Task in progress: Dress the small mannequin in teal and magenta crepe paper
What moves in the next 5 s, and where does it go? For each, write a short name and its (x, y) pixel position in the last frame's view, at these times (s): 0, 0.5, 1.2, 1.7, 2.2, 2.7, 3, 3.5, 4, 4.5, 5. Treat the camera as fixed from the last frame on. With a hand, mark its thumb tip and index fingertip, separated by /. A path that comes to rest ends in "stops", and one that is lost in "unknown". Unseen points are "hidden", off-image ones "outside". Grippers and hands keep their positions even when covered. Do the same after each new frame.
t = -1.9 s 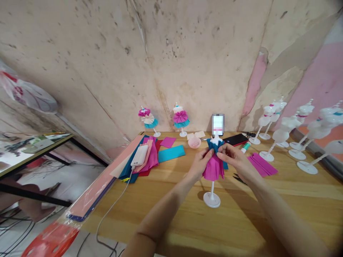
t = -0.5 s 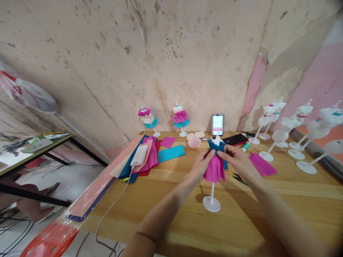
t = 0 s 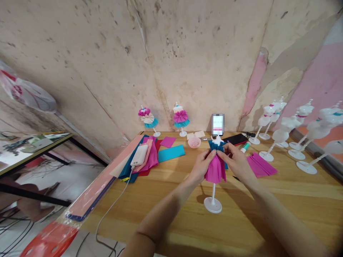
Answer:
left hand: (216, 152)/(219, 152) (216, 153)/(219, 155) (218, 153)/(221, 154) (213, 151)/(216, 152) (216, 152)/(219, 151) (217, 153)/(219, 154) (218, 153)/(219, 154) (216, 152)/(219, 153) (218, 154)/(220, 154) (213, 151)/(215, 149) (216, 153)/(214, 145)
right hand: (219, 151)/(223, 154) (218, 151)/(223, 153) (231, 143)/(232, 146) (221, 152)/(222, 154) (219, 152)/(223, 157) (221, 152)/(226, 156) (223, 151)/(225, 156) (220, 152)/(222, 154) (221, 152)/(229, 153) (224, 151)/(225, 148) (221, 151)/(223, 145)

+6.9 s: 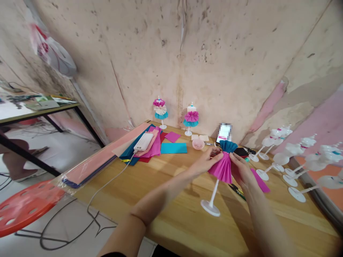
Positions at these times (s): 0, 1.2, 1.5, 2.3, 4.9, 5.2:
small white mannequin in teal and magenta paper dress: (223, 163) (224, 161) (223, 160) (220, 164) (216, 154) (219, 155)
left hand: (223, 155)/(223, 152) (222, 156)/(221, 154) (222, 159)/(219, 158) (220, 159)/(219, 159) (232, 154)/(229, 150) (231, 156)/(226, 147)
right hand: (230, 155)/(225, 153) (228, 158)/(229, 153) (227, 160)/(227, 154) (222, 166)/(222, 157) (208, 171)/(209, 166) unknown

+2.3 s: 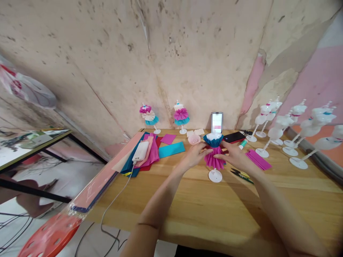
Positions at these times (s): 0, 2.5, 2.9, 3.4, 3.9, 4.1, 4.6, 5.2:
small white mannequin in teal and magenta paper dress: (214, 153) (211, 145) stops
left hand: (212, 150)/(212, 149) (224, 141)/(221, 138) (223, 143)/(218, 135) (219, 159)/(209, 139) (201, 149)/(205, 148) (202, 149)/(204, 147) (197, 148)/(198, 144) (191, 145)/(200, 143)
right hand: (215, 155)/(215, 146) (208, 162)/(208, 158) unknown

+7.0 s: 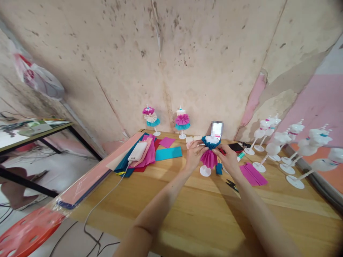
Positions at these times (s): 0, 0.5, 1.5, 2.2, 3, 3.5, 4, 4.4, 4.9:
thin roll of white tape: hidden hidden (238, 160) (243, 175) (241, 173) (236, 178) hidden hidden hidden
short strip of white tape: hidden hidden hidden hidden hidden (220, 184) (214, 166) (206, 155) (205, 152)
left hand: (207, 149)/(208, 148) (208, 150)/(206, 146) (200, 149)/(197, 148) (225, 166)/(223, 169) (225, 185)/(220, 174) (216, 185)/(217, 181) (209, 166)/(208, 165) (202, 155)/(200, 154) (202, 152)/(200, 152)
right hand: (215, 151)/(215, 149) (212, 152)/(212, 148) (246, 164)/(247, 166) (252, 181)/(255, 182) (237, 185)/(238, 186) (236, 194)/(229, 192) (223, 170)/(220, 166) (213, 155)/(211, 155) (213, 152)/(210, 152)

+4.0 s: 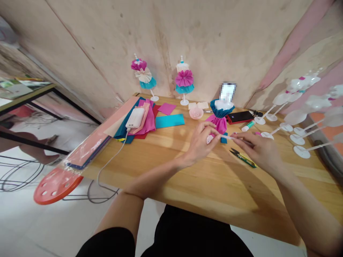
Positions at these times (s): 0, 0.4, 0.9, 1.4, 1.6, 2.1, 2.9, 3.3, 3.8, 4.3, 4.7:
short strip of white tape: (227, 137) (218, 123) (217, 120) (217, 118) (217, 119) (217, 117) (219, 116) (220, 115) (220, 116) (221, 115) (223, 114)
left hand: (220, 137)/(218, 135) (213, 123)/(210, 122) (213, 120)/(210, 120) (212, 118)/(210, 119) (213, 119)/(210, 118) (212, 114)/(212, 115) (215, 113)/(212, 112) (215, 111)/(210, 107) (214, 113)/(211, 107) (222, 113)/(221, 110) (225, 114)/(224, 108)
right hand: (236, 142)/(232, 136) (227, 124)/(224, 123) (227, 120)/(223, 120) (226, 120)/(222, 119) (226, 120)/(222, 119) (226, 119)/(223, 118) (227, 117)/(224, 119) (227, 117)/(226, 119) (227, 118)/(225, 119) (230, 114)/(227, 118) (235, 116)/(228, 118)

